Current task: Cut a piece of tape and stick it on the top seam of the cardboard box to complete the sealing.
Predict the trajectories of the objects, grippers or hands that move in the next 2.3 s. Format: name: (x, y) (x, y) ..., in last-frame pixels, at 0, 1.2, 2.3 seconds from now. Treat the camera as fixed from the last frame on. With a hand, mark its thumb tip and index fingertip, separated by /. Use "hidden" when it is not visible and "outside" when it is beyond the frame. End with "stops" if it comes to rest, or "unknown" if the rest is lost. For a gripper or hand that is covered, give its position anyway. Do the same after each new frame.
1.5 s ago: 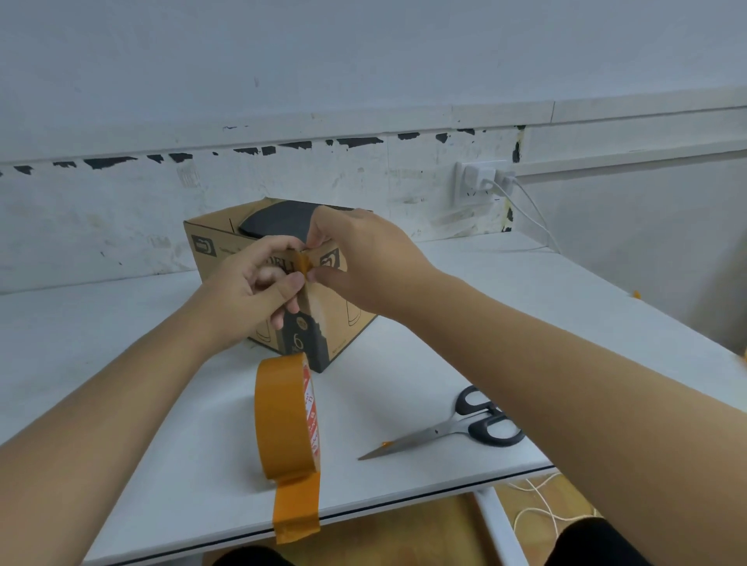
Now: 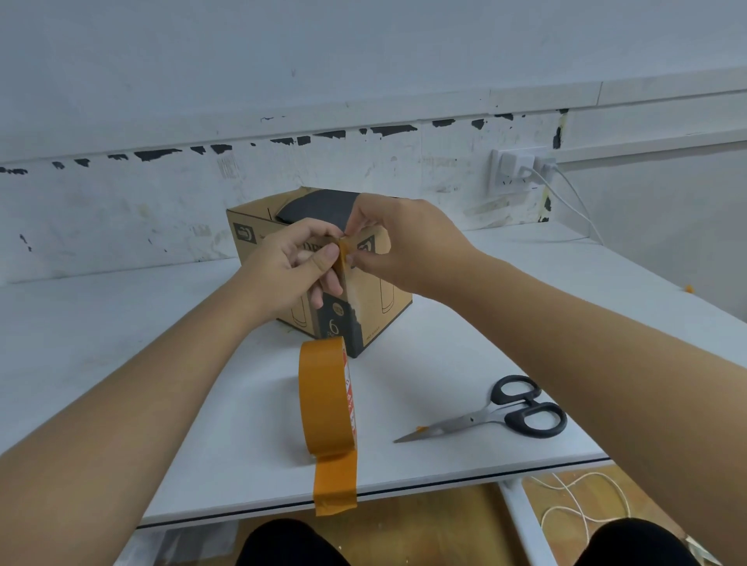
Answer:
right hand: (348, 250)/(349, 234) (351, 240)/(348, 234) (360, 262)/(343, 228)

